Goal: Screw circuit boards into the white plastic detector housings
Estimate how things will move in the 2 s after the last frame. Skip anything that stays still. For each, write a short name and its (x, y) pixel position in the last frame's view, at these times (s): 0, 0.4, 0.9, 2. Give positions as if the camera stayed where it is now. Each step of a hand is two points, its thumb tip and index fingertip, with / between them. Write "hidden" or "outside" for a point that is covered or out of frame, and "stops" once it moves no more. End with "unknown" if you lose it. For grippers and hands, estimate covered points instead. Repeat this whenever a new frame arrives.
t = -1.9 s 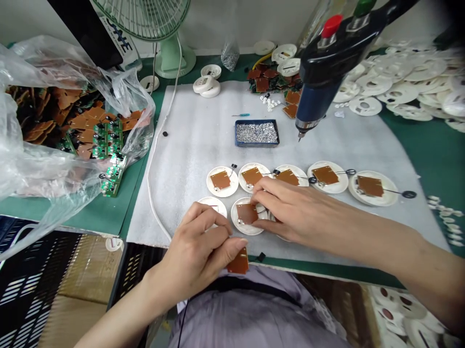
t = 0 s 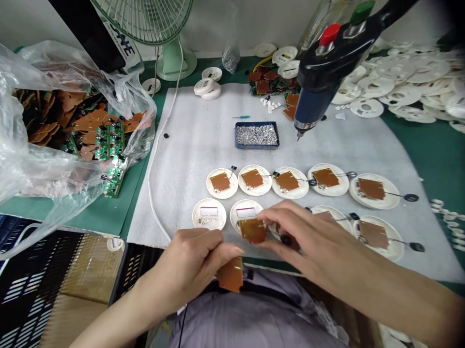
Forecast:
brown circuit board with black wire: (253, 230) (246, 215) (248, 214) (211, 223)
brown circuit board with black wire: (230, 274) (237, 269) (246, 258) (166, 244)
left hand: (239, 245)/(216, 268) (262, 252)/(235, 244) (263, 233)/(247, 232) (168, 240)/(180, 248)
right hand: (263, 243)/(256, 220) (256, 220)/(251, 211) (274, 211)/(261, 212) (216, 236)/(215, 218)

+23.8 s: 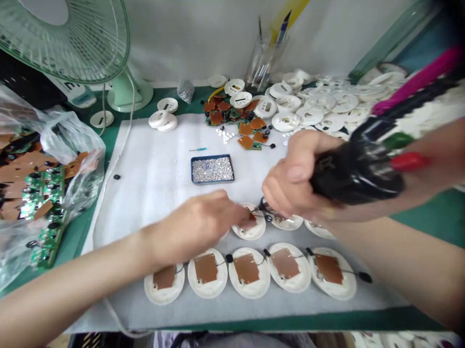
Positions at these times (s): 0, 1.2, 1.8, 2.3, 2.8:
black and blue electric screwdriver: (338, 176) (364, 205) (319, 211) hidden hidden
left hand: (232, 208)/(241, 215) (239, 226)/(240, 232) (235, 227)/(244, 229) (246, 236)/(244, 236) (233, 225)/(238, 227)
right hand: (388, 140)/(301, 190) (318, 177)/(260, 198) (373, 164)/(284, 213) unknown

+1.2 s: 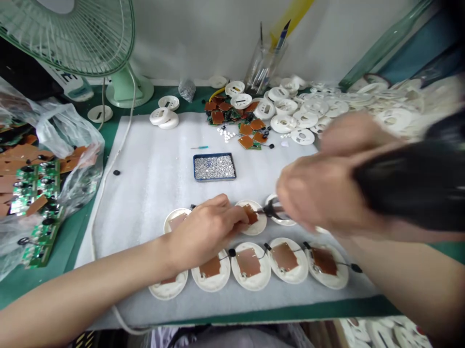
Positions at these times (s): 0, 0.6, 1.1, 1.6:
black and blue electric screwdriver: (371, 189) (327, 199) hidden (339, 184)
left hand: (242, 220)/(243, 226) (238, 221)/(245, 224) (249, 229)/(247, 230) (237, 219)/(241, 221)
right hand: (328, 165)/(270, 189) (374, 155)/(295, 200) unknown

